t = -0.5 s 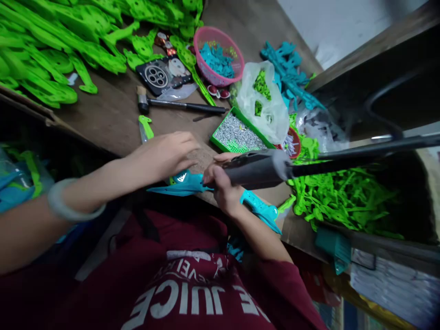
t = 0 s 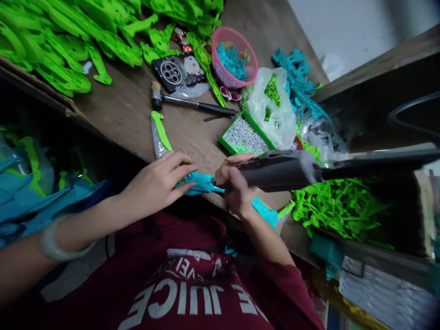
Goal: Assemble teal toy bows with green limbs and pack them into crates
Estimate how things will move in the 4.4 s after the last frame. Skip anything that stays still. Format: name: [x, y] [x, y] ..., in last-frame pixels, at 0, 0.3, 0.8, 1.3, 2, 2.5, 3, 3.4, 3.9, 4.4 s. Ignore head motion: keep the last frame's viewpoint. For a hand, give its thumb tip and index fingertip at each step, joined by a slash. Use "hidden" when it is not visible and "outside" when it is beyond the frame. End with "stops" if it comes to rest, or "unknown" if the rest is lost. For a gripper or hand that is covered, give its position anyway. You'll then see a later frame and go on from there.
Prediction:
grey electric screwdriver: [329, 168] [409, 158] [251, 166] [252, 164] [312, 192] [242, 202] [302, 203] [402, 165] [347, 179] [347, 179]
left hand: [196, 183]/[202, 170] [250, 154]/[248, 155] [173, 159]/[173, 148] [187, 182]/[192, 173] [177, 161]/[167, 159] [173, 189]/[174, 194] [181, 190]/[181, 175] [256, 151]/[251, 149] [159, 173]/[174, 162] [183, 179]/[194, 168]

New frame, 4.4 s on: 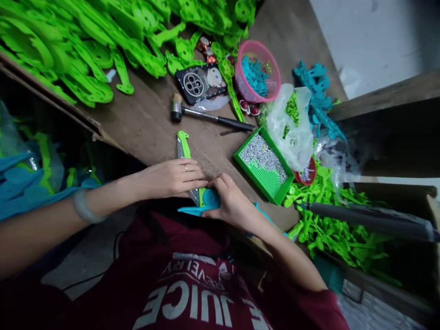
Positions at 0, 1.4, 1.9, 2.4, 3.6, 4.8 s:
teal bow cover shell: [246, 210] [252, 195] [230, 134] [292, 175] stops
teal bow body with green limbs: [245, 218] [252, 222] [255, 216] [258, 217] [241, 211] [240, 213]
left hand: [195, 196]/[207, 184] [191, 196]/[205, 186] [189, 194]/[216, 189] [221, 218]/[244, 211] [260, 220]/[259, 212] [250, 211]/[253, 205]
right hand: [203, 216]/[208, 192] [225, 185]/[229, 174] [240, 170]/[263, 168] [296, 179]/[306, 180] [279, 226]/[277, 225] [269, 222]/[265, 222]

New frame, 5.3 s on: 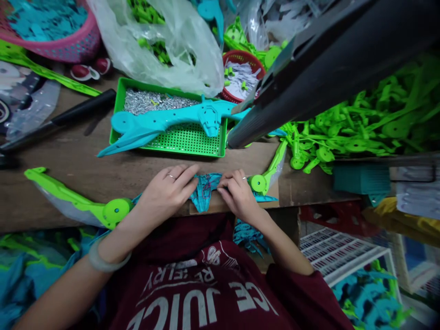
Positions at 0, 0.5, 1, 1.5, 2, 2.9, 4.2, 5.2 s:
left hand: [190, 187]/[198, 182] [191, 202]/[196, 192] [210, 186]/[210, 186] [212, 187]/[214, 189] [216, 188]/[217, 188] [216, 189]/[217, 188] [214, 188]/[216, 186] [244, 195]/[247, 195]
right hand: [220, 188]/[218, 189] [225, 185]/[220, 186] [244, 183]/[243, 181] [225, 187]/[223, 189] [226, 187]/[222, 184] [224, 188]/[222, 189] [230, 189]/[229, 190] [253, 196]/[250, 189]

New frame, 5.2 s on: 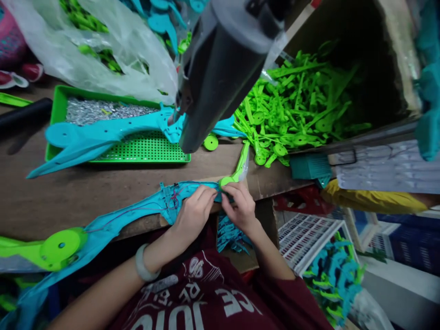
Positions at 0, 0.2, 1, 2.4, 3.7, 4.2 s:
left hand: [216, 196]/[219, 195] [216, 196]/[219, 195] [213, 197]/[216, 196] [182, 220]/[184, 216] [160, 193]/[161, 186] [187, 202]/[192, 198]
right hand: [224, 196]/[219, 189] [224, 196]/[217, 192] [260, 173]/[257, 178] [195, 183]/[194, 185] [185, 192]/[187, 195] [197, 195]/[195, 198]

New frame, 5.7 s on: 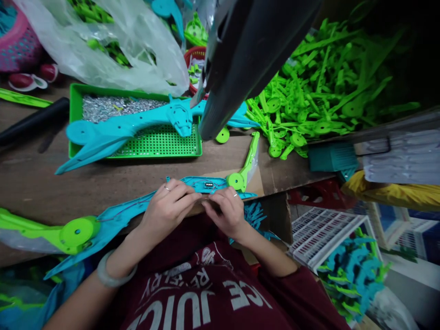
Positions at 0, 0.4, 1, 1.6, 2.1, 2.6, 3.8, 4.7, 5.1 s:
left hand: [195, 200]/[201, 198] [196, 201]/[202, 198] [205, 200]/[216, 195] [215, 199]/[216, 198] [216, 200]/[214, 200] [214, 196]/[213, 196] [212, 202]/[213, 201] [209, 202]/[212, 200] [208, 205]/[212, 203]
right hand: [206, 201]/[208, 199] [207, 201]/[207, 202] [213, 207]/[207, 204] [214, 202]/[213, 201] [217, 200]/[215, 205] [217, 204]/[220, 195] [215, 203]/[217, 210] [216, 208]/[218, 199] [215, 203]/[217, 209]

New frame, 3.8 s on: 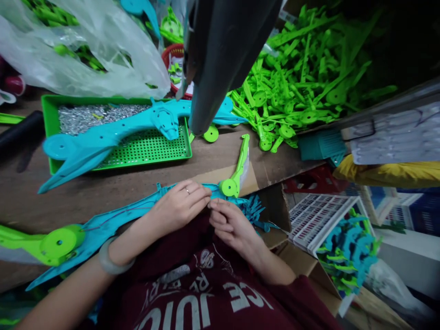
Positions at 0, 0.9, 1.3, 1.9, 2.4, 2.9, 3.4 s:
right hand: [210, 204]/[213, 210] [212, 209]/[213, 200] [210, 203]/[213, 210] [212, 207]/[207, 209] [212, 209]/[213, 203] [206, 207]/[211, 213] [210, 206]/[209, 214]

